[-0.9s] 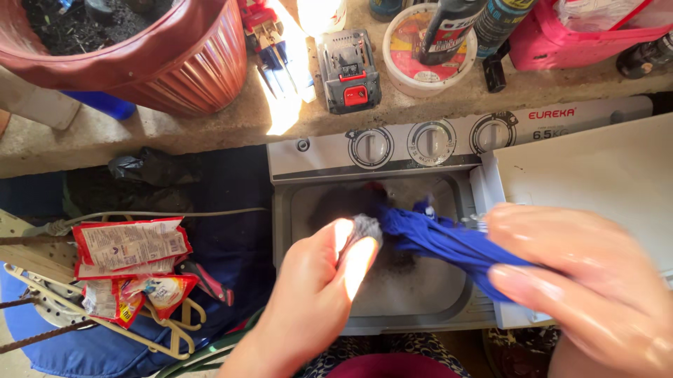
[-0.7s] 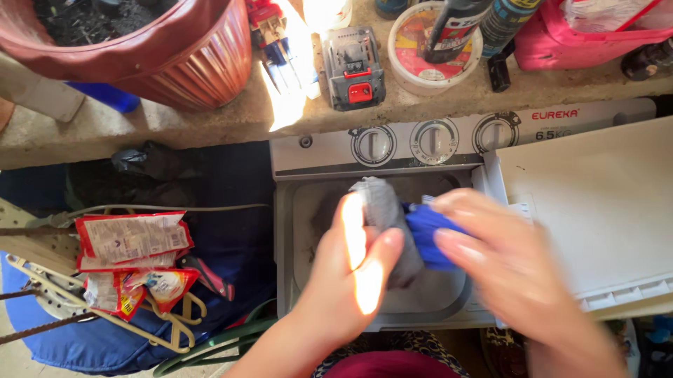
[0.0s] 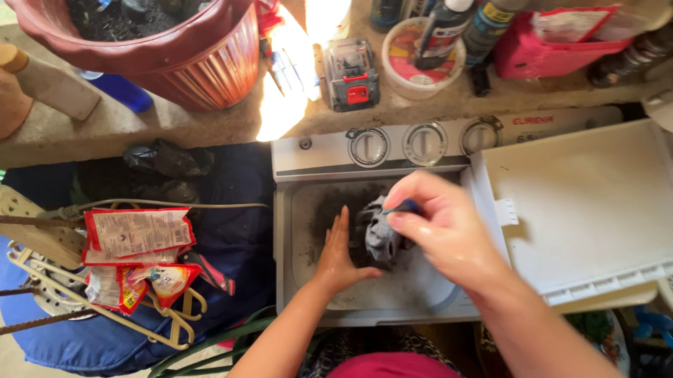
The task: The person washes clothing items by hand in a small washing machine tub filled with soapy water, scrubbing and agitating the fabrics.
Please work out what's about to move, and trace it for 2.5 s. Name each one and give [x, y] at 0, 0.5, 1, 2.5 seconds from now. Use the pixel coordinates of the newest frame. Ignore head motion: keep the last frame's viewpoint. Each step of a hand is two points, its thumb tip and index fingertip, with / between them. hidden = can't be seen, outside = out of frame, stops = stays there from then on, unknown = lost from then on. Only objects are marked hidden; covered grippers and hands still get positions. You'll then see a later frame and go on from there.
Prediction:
wet grey and blue clothes bundle: [383, 231] [425, 224] [404, 293] [374, 253]
left hand: [378, 275]/[341, 209] [331, 203]/[343, 196] [387, 255]/[400, 259] [370, 212]/[377, 216]
right hand: [393, 220]/[394, 208] [531, 250]/[541, 231] [421, 224]/[381, 226] [392, 283]/[412, 273]

